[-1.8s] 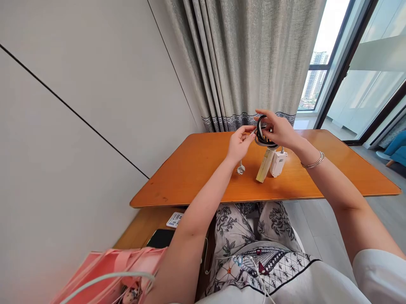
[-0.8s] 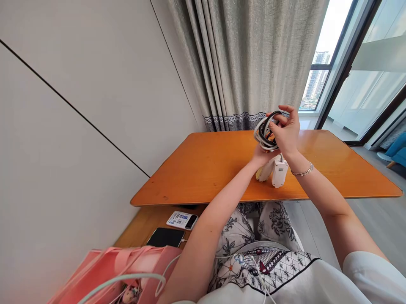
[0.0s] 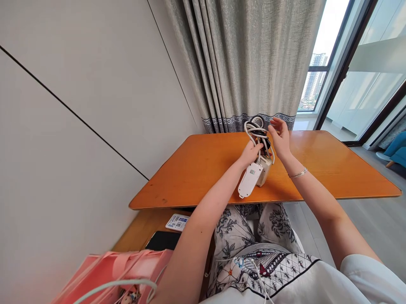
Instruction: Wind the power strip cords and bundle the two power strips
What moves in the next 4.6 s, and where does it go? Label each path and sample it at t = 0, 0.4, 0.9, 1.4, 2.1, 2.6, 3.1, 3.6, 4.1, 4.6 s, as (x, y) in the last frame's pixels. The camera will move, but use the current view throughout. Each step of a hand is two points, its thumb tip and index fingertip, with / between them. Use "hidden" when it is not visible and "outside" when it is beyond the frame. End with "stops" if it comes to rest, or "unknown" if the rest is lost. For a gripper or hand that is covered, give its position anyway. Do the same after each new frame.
yellow power strip with black cord: (264, 171) (251, 171) (244, 171) (222, 175) (217, 185) (210, 182) (200, 176) (191, 170) stops
white power strip with white cord: (250, 180) (235, 175) (225, 172) (211, 175) (193, 178) (186, 175) (179, 172) (171, 170) stops
left hand: (266, 144)/(264, 138) (250, 141)/(252, 138) (245, 148)/(241, 144) unknown
right hand: (267, 127)/(272, 120) (254, 152)/(253, 155) (247, 154)/(252, 152) (215, 172)/(222, 164) (235, 169)/(233, 166) (254, 163)/(252, 161) (253, 166)/(251, 165) (256, 163)/(253, 161) (258, 164)/(255, 163) (259, 165)/(256, 164)

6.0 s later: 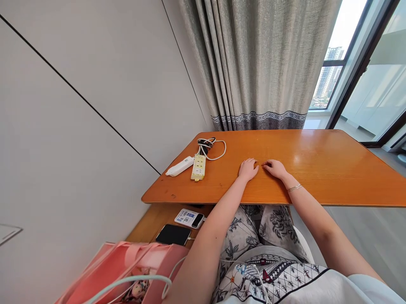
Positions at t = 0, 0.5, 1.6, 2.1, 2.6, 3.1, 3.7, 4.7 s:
yellow power strip with black cord: (199, 167) (199, 167) (209, 171) (214, 174) (226, 171) stops
white power strip with white cord: (180, 166) (180, 166) (191, 162) (221, 158) (232, 154) stops
left hand: (257, 166)/(257, 162) (256, 164)/(255, 159) (220, 158)/(216, 152) (253, 148)/(246, 155) (254, 152)/(259, 150) (253, 155)/(255, 144) (254, 148)/(255, 147) (250, 149)/(249, 148)
right hand: (264, 166)/(262, 166) (264, 166)/(262, 166) (263, 167)/(261, 166) (266, 158)/(265, 156) (273, 149)/(266, 151) unknown

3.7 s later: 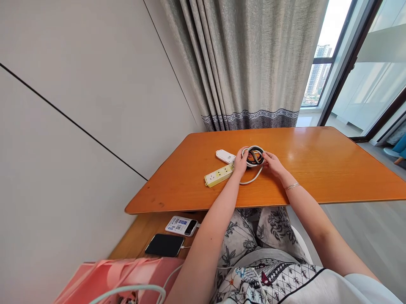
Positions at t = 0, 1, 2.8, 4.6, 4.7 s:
left hand: (247, 149)/(248, 148) (244, 151)/(242, 149) (253, 160)/(248, 147) (246, 155)/(243, 154) (242, 154)/(239, 152)
right hand: (261, 153)/(261, 157) (257, 158)/(261, 159) (252, 166)/(260, 149) (270, 149)/(269, 151) unknown

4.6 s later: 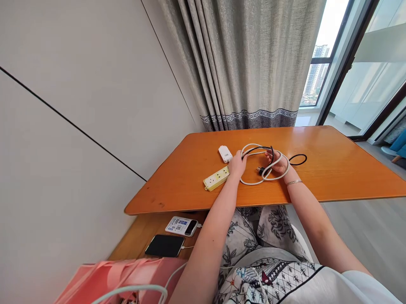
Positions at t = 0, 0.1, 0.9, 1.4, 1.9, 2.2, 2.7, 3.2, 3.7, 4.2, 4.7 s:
yellow power strip with black cord: (216, 178) (215, 180) (215, 182) (214, 181) (215, 181) (215, 181) (211, 183) (220, 180) (225, 178) (216, 176) (247, 154)
white power strip with white cord: (225, 154) (224, 153) (219, 154) (218, 154) (217, 153) (217, 154) (217, 152) (218, 150) stops
left hand: (246, 155)/(243, 153) (241, 154)/(238, 151) (237, 156)/(241, 152) (239, 157)/(243, 153) (240, 157)/(243, 153) (239, 157)/(242, 153) (232, 159)/(237, 156) (233, 166)/(234, 161) (236, 162)/(233, 163) (244, 165)/(243, 167) (243, 127)/(242, 133)

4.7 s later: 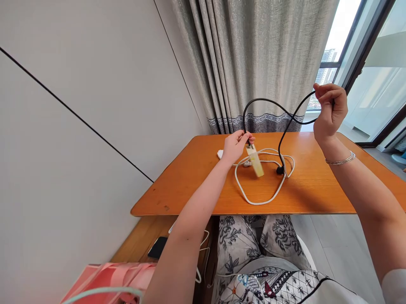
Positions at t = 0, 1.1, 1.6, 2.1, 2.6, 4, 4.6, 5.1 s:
yellow power strip with black cord: (255, 160) (246, 160) (236, 147) (240, 152) (248, 150) (256, 152) (257, 162) (257, 161)
left hand: (252, 132)/(250, 139) (242, 120)/(243, 128) (211, 111)/(217, 117) (237, 110)/(238, 119) (242, 112)/(242, 120) (263, 127)/(262, 135) (259, 123)/(260, 135) (240, 116)/(241, 126)
right hand: (328, 95)/(315, 99) (347, 104)/(356, 106) (308, 141)/(298, 145) (302, 116)/(297, 111) (267, 123)/(270, 117) (262, 134)/(261, 132) (268, 127)/(269, 135) (263, 140)/(261, 137)

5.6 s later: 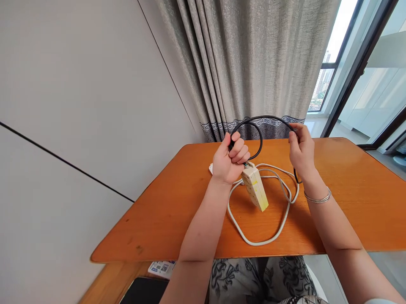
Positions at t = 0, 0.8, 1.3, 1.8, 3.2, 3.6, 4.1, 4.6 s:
yellow power strip with black cord: (256, 187) (252, 182) (244, 185) (242, 176) (262, 200) (256, 201) (258, 200) (264, 204)
left hand: (226, 127)/(232, 142) (249, 148)/(264, 151) (258, 155)/(265, 146) (235, 138)/(241, 147) (254, 138)/(255, 158) (260, 139)/(259, 158) (262, 138)/(260, 160) (262, 137)/(261, 161)
right hand: (290, 131)/(287, 126) (255, 164)/(252, 148) (249, 166)/(263, 134) (262, 179)/(254, 176) (273, 148)/(263, 142) (275, 149)/(265, 147) (272, 140)/(274, 154) (279, 135)/(278, 151)

